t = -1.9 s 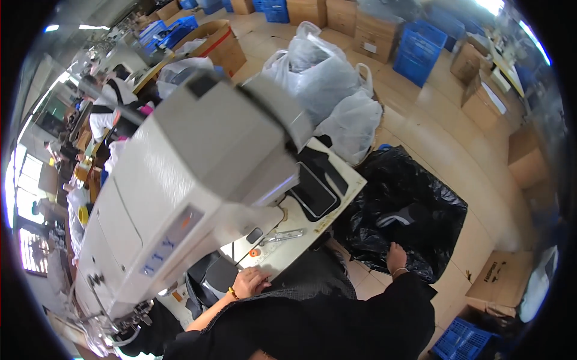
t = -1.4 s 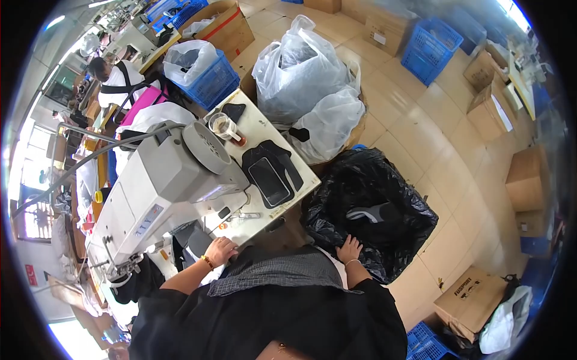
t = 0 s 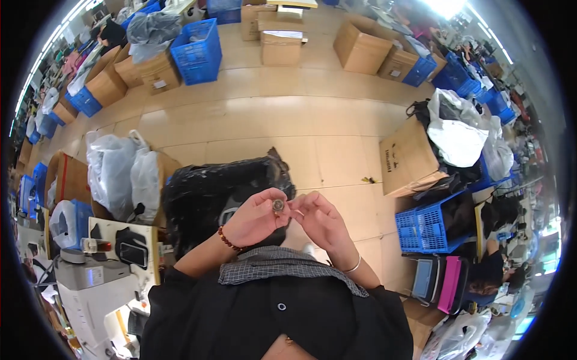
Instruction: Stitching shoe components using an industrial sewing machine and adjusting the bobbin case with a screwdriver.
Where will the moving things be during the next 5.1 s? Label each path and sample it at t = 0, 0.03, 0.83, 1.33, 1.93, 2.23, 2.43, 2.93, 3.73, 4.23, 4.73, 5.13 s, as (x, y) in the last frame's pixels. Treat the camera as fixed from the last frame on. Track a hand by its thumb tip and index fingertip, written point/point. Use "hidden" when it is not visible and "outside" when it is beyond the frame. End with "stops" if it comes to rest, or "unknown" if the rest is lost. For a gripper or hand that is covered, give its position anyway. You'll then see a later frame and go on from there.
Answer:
small metal bobbin case: (279, 206) (302, 200) (399, 108) (376, 49) (365, 12) (352, 2) outside outside outside outside outside outside
left hand: (265, 200)/(282, 199) (291, 194)/(305, 193) (395, 106)/(399, 102) (372, 47)/(373, 50) (363, 11)/(364, 13) (352, 3)/(353, 3) outside outside outside outside outside outside
right hand: (325, 205)/(300, 201) (342, 202)/(324, 200) (398, 114)/(405, 100) (378, 50)/(379, 40) (367, 13)/(366, 8) (353, 3)/outside outside outside outside outside outside outside

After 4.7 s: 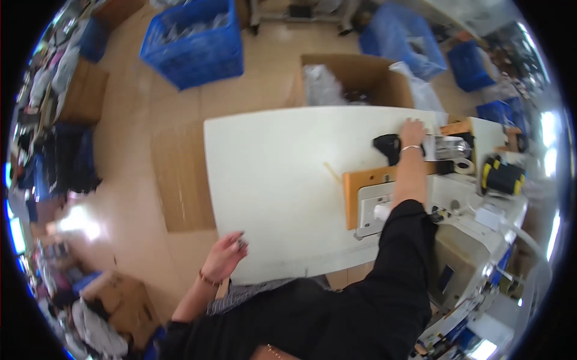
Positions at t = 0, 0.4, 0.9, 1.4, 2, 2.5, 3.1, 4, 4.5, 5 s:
small metal bobbin case: (241, 242) (259, 230) (253, 242) (270, 225) (271, 225) stops
long black-handled screwdriver: hidden (405, 108) (381, 161) (323, 259) (325, 236) (278, 268) (275, 263) (267, 258) (273, 264) (267, 257)
left hand: (237, 244)/(243, 236) (253, 233)/(264, 222) (253, 248)/(256, 236) (270, 228)/(273, 223) stops
right hand: (411, 123)/(413, 122) (411, 108)/(411, 102) (401, 126)/(416, 97) (305, 233)/(296, 225) (357, 210)/(347, 212) (289, 304)/(302, 281) (288, 326)/(283, 290) (277, 320)/(275, 282) (281, 330)/(278, 290) (273, 316)/(272, 280)

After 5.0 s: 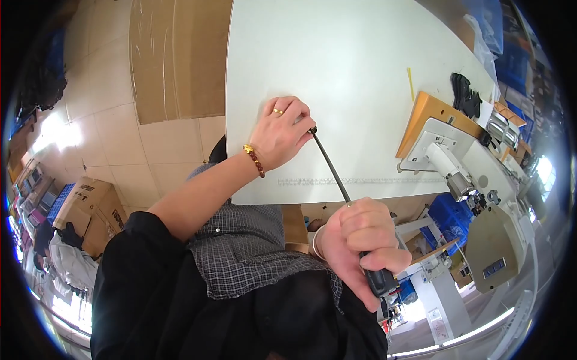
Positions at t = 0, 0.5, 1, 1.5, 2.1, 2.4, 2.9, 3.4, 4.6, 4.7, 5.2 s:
small metal bobbin case: (313, 130) (309, 129) (310, 129) (311, 129) (311, 130) (313, 129) (313, 130) (310, 129) (310, 129) (312, 129) (319, 147)
long black-handled screwdriver: (349, 205) (343, 209) (347, 211) (345, 203) (345, 206) (344, 206) (349, 216) (342, 210) (341, 212) (345, 205) (412, 244)
left hand: (305, 135)/(310, 128) (304, 134)/(309, 127) (307, 135)/(311, 127) (306, 136)/(310, 127) (307, 136)/(311, 127) (307, 134)/(311, 127) (307, 135)/(311, 127) (306, 134)/(310, 127) (306, 133)/(310, 126) (307, 133)/(311, 126) (316, 154)/(320, 142)
right hand: (364, 317)/(367, 256) (365, 329)/(368, 273) (364, 333)/(368, 275) (366, 313)/(361, 254) (362, 318)/(363, 256) (361, 318)/(363, 257) (365, 321)/(366, 264) (362, 327)/(363, 270) (361, 323)/(368, 272) (364, 316)/(366, 262) (414, 330)/(425, 286)

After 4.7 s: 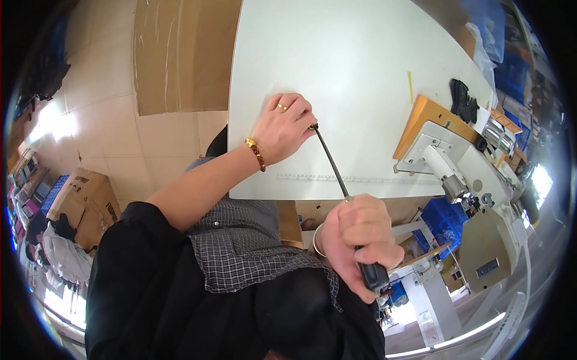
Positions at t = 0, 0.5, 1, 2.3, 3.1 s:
small metal bobbin case: (314, 126) (322, 144) (339, 162) (287, 119) hidden
long black-handled screwdriver: (348, 199) (410, 240) (402, 248) (479, 101) (478, 88)
left hand: (309, 130)/(313, 123) (319, 150)/(324, 138) (335, 165)/(345, 157) (294, 127)/(289, 119) (298, 114)/(303, 112)
right hand: (365, 308)/(368, 254) (412, 324)/(422, 281) (404, 310)/(412, 262) (442, 87)/(452, 73) (469, 69)/(470, 67)

